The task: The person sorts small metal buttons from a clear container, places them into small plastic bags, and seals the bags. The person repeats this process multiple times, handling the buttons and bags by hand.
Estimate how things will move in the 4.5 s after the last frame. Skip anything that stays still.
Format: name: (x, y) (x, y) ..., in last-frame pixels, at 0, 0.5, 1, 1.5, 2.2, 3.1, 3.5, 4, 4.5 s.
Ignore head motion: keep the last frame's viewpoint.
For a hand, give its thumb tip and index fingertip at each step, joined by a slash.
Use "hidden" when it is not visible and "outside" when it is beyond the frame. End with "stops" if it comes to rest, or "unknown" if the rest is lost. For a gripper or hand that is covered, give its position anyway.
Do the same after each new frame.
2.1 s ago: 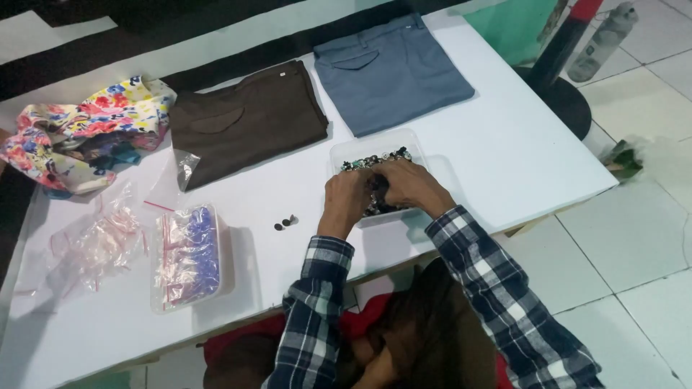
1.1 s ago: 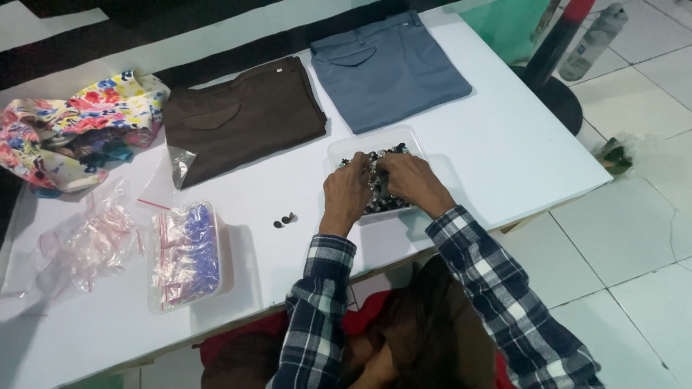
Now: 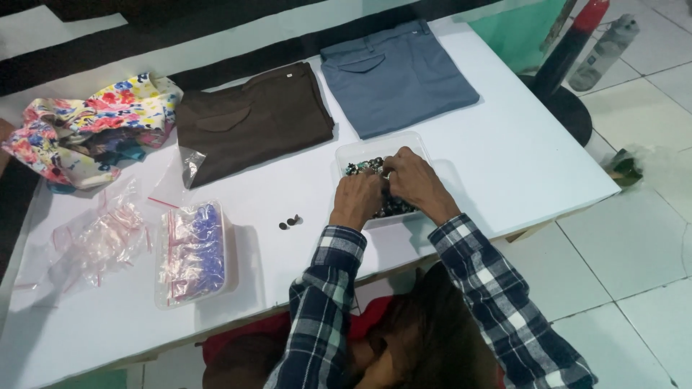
dark metal button: hidden hidden (380, 167) (381, 165) (380, 163) (379, 161) (378, 163) (377, 163) (317, 226)
left hand: (376, 182)/(376, 188) (374, 181)/(379, 176) (374, 178)/(378, 170) (373, 178)/(378, 168) (373, 170)/(376, 162) (372, 171)/(373, 153) (377, 172)/(379, 161) (375, 170)/(377, 159) (318, 233)/(319, 229)
right hand: (393, 170)/(385, 166) (393, 172)/(390, 165) (387, 173)/(381, 171) (387, 172)/(381, 169) (383, 169)/(378, 164) (383, 164)/(377, 160) (382, 165)/(376, 161) (381, 162)/(373, 154) (328, 227)/(318, 222)

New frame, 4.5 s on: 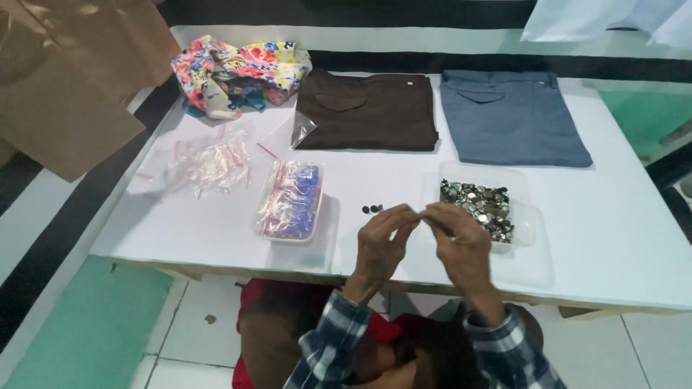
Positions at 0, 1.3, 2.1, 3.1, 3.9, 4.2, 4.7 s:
dark metal button: (419, 215) (371, 213) hidden hidden hidden hidden hidden
left hand: (418, 222)/(422, 218) (369, 218)/(365, 199) (366, 218)/(365, 202) (360, 218)/(358, 206) (460, 216)/(470, 208) (457, 214)/(463, 215) (485, 208)/(486, 195)
right hand: (428, 220)/(422, 212) (375, 217)/(380, 202) (375, 217)/(381, 206) (373, 213)/(399, 196) (497, 209)/(488, 203) (490, 206)/(489, 202) (489, 198)/(487, 194)

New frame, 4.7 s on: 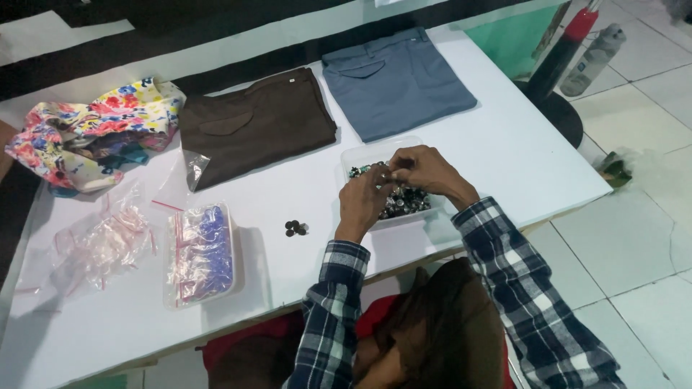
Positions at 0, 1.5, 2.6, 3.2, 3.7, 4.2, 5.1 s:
dark metal button: (388, 172) (388, 177) (319, 225) (293, 232) hidden hidden hidden
left hand: (390, 188)/(388, 174) (385, 188)/(387, 177) (321, 229)/(319, 224) (292, 240)/(291, 236) (289, 244)/(274, 229) (294, 237)/(287, 216) (282, 239)/(282, 231)
right hand: (391, 177)/(389, 173) (390, 181)/(387, 179) (322, 225)/(321, 218) (299, 233)/(296, 228) (305, 232)/(299, 215) (300, 234)/(291, 218) (309, 233)/(302, 220)

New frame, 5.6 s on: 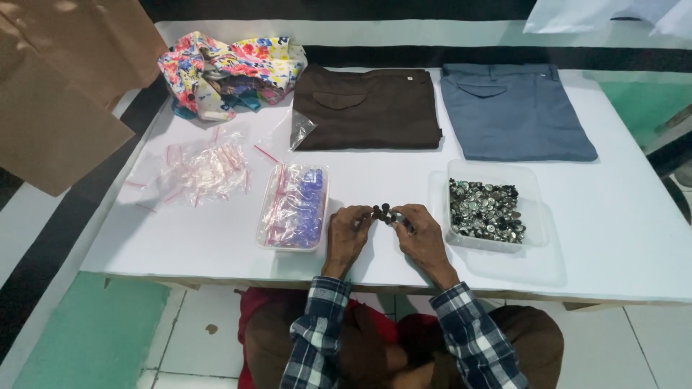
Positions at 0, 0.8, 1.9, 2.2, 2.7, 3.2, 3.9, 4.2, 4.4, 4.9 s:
left hand: (371, 219)/(374, 210) (375, 221)/(371, 203) (375, 223)/(374, 205) (368, 222)/(371, 204) (370, 221)/(369, 201) (374, 234)/(373, 222) (381, 230)/(377, 232) (378, 231)/(382, 225) (382, 230)/(386, 224) (409, 228)/(410, 214)
right hand: (396, 223)/(394, 209) (397, 219)/(396, 205) (386, 223)/(389, 204) (387, 224)/(391, 204) (389, 218)/(402, 196) (389, 223)/(400, 204) (386, 224)/(391, 223) (390, 222)/(391, 220) (394, 223)/(394, 220) (415, 220)/(411, 211)

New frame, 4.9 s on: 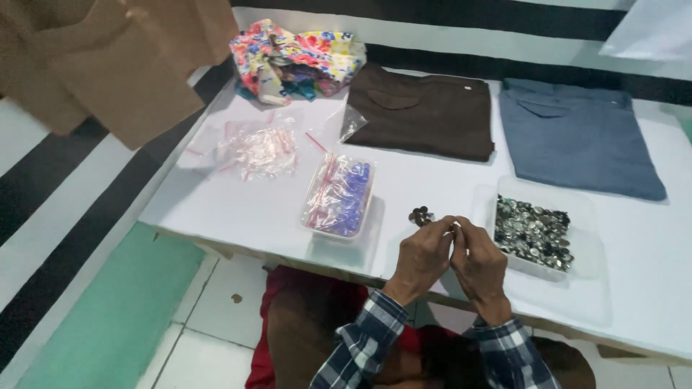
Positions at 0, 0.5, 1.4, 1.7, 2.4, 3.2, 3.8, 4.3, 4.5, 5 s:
small clear zip bag: hidden hidden hidden hidden hidden hidden (335, 270) (426, 250) (440, 243) (445, 230)
left hand: (451, 235)/(456, 221) (339, 193)/(338, 183) (240, 174)/(232, 159) (256, 176)/(252, 164) (260, 177)/(251, 166) (253, 180)/(245, 154) (329, 277)/(327, 269) (416, 248)/(412, 245) (423, 251)/(414, 229) (429, 241)/(406, 218)
right hand: (458, 229)/(456, 219) (355, 193)/(353, 179) (253, 186)/(265, 160) (258, 194)/(267, 176) (253, 209)/(261, 193) (276, 255)/(266, 239) (362, 281)/(344, 256) (445, 255)/(435, 249) (456, 251)/(447, 245) (456, 239)/(453, 241)

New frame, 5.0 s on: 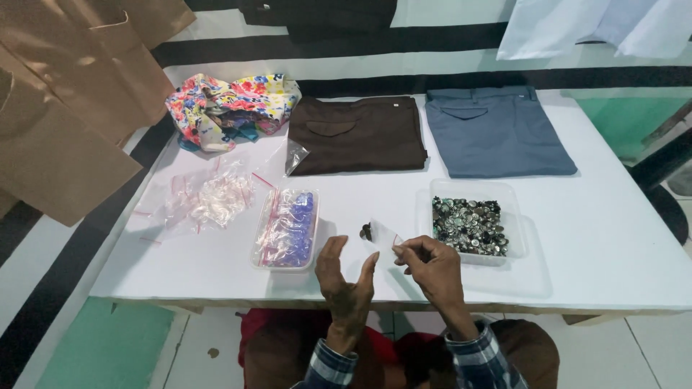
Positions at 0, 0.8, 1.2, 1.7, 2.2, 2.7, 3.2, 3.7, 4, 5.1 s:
small clear zip bag: (386, 242) (392, 233) (387, 235) (393, 231) (386, 237) (376, 244) (346, 234) (338, 234) (340, 233) (361, 232)
left hand: (374, 255)/(345, 239) (384, 236)/(387, 233) (377, 234)/(384, 229) (386, 246)/(394, 233) (373, 250)/(379, 246) (363, 248)/(366, 249) (335, 237)/(338, 232) (329, 240)/(332, 235) (329, 239)/(332, 234) (356, 236)/(359, 224)
right hand: (397, 248)/(396, 250) (397, 246)/(397, 231) (409, 242)/(394, 239) (405, 242)/(398, 244) (405, 241)/(395, 242) (389, 249)/(377, 247) (364, 240)/(346, 221) (380, 234)/(363, 224) (389, 233)/(373, 227) (373, 228)/(363, 217)

